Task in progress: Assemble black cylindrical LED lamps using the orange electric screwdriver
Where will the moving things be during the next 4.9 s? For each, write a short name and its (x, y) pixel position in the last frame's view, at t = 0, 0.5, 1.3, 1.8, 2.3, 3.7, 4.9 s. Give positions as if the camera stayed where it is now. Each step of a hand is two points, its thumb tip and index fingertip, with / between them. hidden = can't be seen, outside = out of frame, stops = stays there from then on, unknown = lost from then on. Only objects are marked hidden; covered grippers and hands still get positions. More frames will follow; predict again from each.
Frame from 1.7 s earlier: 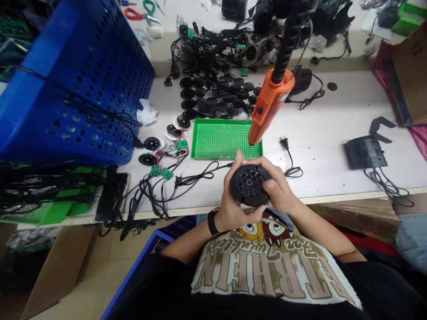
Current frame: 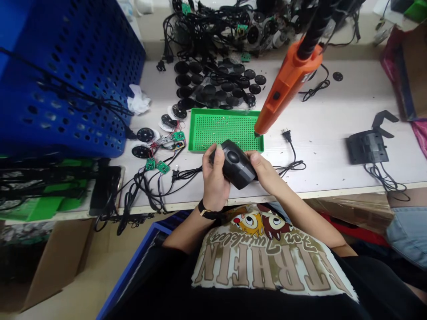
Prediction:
black cylindrical LED lamp body with cord: (233, 165) (231, 173) (243, 191) (248, 194) (251, 187) (243, 175) (226, 174)
black lamp half-shell cover: (235, 162) (233, 168) hidden hidden hidden (247, 171) (269, 94)
left hand: (218, 148)/(218, 145) (223, 181)/(227, 151) (265, 227)/(231, 170) (270, 227)/(234, 172) (269, 212)/(241, 167) (217, 165)/(235, 156) (206, 162)/(216, 149)
right hand: (251, 153)/(240, 160) (228, 202)/(237, 162) (273, 199)/(234, 171) (271, 180)/(238, 172) (267, 178)/(247, 168) (242, 189)/(247, 158) (278, 91)/(274, 92)

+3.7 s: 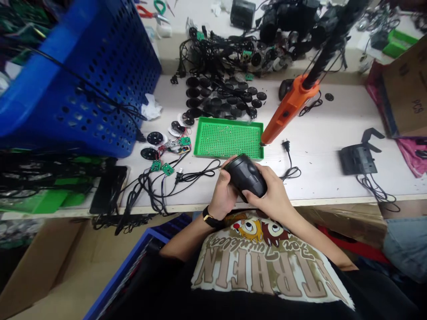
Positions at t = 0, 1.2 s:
black cylindrical LED lamp body with cord: (244, 178) (228, 178)
black lamp half-shell cover: (248, 174) (269, 109)
left hand: (222, 167)/(237, 160) (210, 165)/(220, 154)
right hand: (244, 191)/(248, 162) (277, 106)/(274, 107)

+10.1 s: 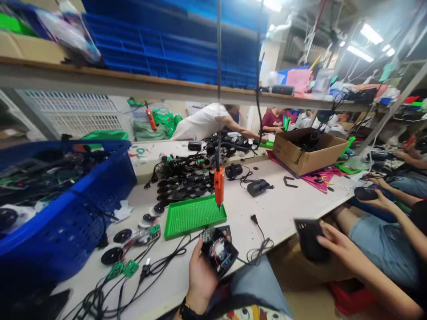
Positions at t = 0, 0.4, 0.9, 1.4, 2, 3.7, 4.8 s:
black cylindrical LED lamp body with cord: (219, 251) (206, 255) (215, 242) (213, 241) (211, 238) (207, 234) (222, 234)
black lamp half-shell cover: hidden (263, 209) (273, 210) (254, 212) (213, 233) (208, 231) hidden
left hand: (207, 238)/(218, 228) (190, 243)/(204, 233) (200, 230)/(213, 225) (189, 233)/(209, 223) (190, 233)/(203, 223) (203, 227)/(202, 220) (239, 253)/(214, 229)

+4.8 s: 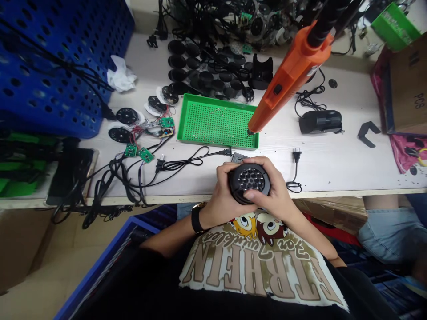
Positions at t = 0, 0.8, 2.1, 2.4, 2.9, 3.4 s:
black cylindrical LED lamp body with cord: (250, 182) (251, 183) (239, 159) (240, 163) (380, 141) hidden
black cylindrical LED lamp with cord: (320, 122) (320, 122) (320, 122) (320, 122) (320, 122) (329, 121)
left hand: (262, 207)/(240, 170) (264, 207)/(240, 171) (231, 157)/(245, 160) (248, 174)/(242, 160) (309, 178)/(303, 151) (325, 136)/(330, 112)
right hand: (242, 196)/(244, 164) (250, 191)/(244, 162) (265, 157)/(247, 149) (256, 186)/(250, 152) (399, 156)/(381, 158) unknown

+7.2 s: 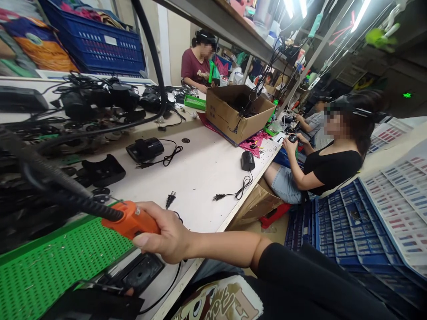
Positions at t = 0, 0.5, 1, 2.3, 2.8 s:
orange electric screwdriver: hidden (108, 244) (178, 191) (229, 206) (219, 190)

